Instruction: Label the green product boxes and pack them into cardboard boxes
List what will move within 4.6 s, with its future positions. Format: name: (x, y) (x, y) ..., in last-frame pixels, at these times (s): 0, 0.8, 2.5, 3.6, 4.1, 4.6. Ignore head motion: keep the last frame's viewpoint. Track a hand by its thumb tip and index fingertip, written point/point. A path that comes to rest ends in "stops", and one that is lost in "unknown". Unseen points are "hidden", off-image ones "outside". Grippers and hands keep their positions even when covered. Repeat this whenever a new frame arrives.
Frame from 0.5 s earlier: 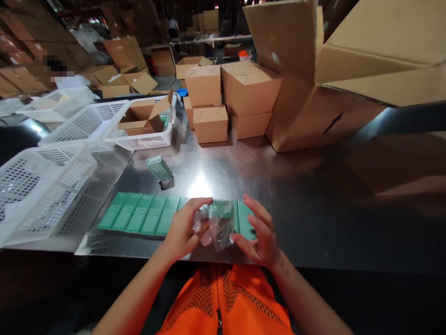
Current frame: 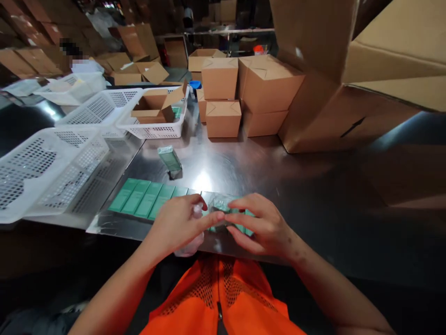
green product box: (222, 207) (222, 203) (270, 222) hidden (272, 220) (272, 220)
green product box: (169, 159) (169, 159) (169, 159) (169, 159) (167, 188) (202, 254)
crumpled clear plastic wrap: (190, 240) (203, 221) (182, 276) (119, 263) (124, 256) (167, 290)
left hand: (217, 209)/(204, 215) (215, 194)/(208, 198) (189, 248)/(195, 253) (97, 235)/(96, 231) (99, 221)/(129, 208) (201, 257)/(205, 238)
right hand: (233, 223)/(227, 220) (223, 217)/(225, 200) (259, 249)/(262, 199) (142, 196)/(124, 181) (150, 210)/(164, 194) (207, 231)/(220, 232)

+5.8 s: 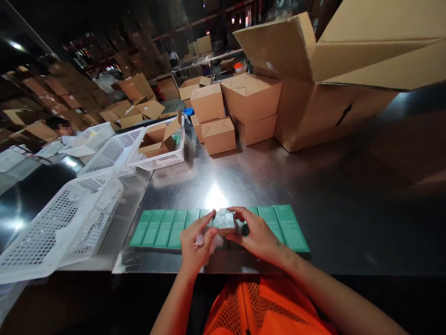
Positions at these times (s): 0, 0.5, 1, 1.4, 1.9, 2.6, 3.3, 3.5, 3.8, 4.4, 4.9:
green product box: (225, 221) (229, 221) (228, 221) (238, 220) (310, 224) (288, 228) stops
crumpled clear plastic wrap: (201, 242) (208, 251) (212, 234) (221, 239) (219, 255) (208, 250) (160, 247) (156, 241) (161, 247) (191, 210) (191, 225)
left hand: (215, 227)/(215, 215) (216, 234)/(219, 231) (223, 233)/(212, 210) (228, 238)/(229, 222) (229, 256)/(215, 266) (205, 255)/(195, 236) (156, 237)/(151, 232) (149, 231)/(144, 225) (154, 218)/(150, 206) (190, 187)/(190, 190) (193, 206)/(187, 212)
right hand: (226, 235)/(227, 210) (224, 232)/(228, 207) (234, 239)/(233, 224) (245, 227)/(240, 209) (310, 207)/(304, 196) (213, 261)/(211, 248) (187, 196)/(188, 198) (199, 183)/(201, 183) (214, 167)/(217, 167) (207, 183)/(203, 179) (197, 191)/(204, 197)

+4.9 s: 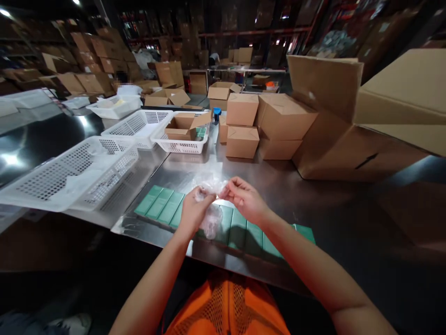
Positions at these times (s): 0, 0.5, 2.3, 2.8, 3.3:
crumpled clear plastic wrap: (210, 209) (214, 206) (224, 208) (233, 206) (237, 200)
right hand: (228, 182)/(229, 189) (218, 220)/(218, 216) (234, 216)/(240, 224) (243, 209)/(250, 222) (234, 211)/(246, 226)

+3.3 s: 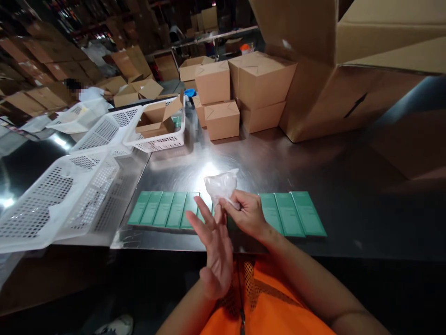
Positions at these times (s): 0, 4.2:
left hand: (202, 263)/(192, 210) (125, 198)/(144, 203)
right hand: (222, 199)/(237, 212) (222, 139)/(222, 121)

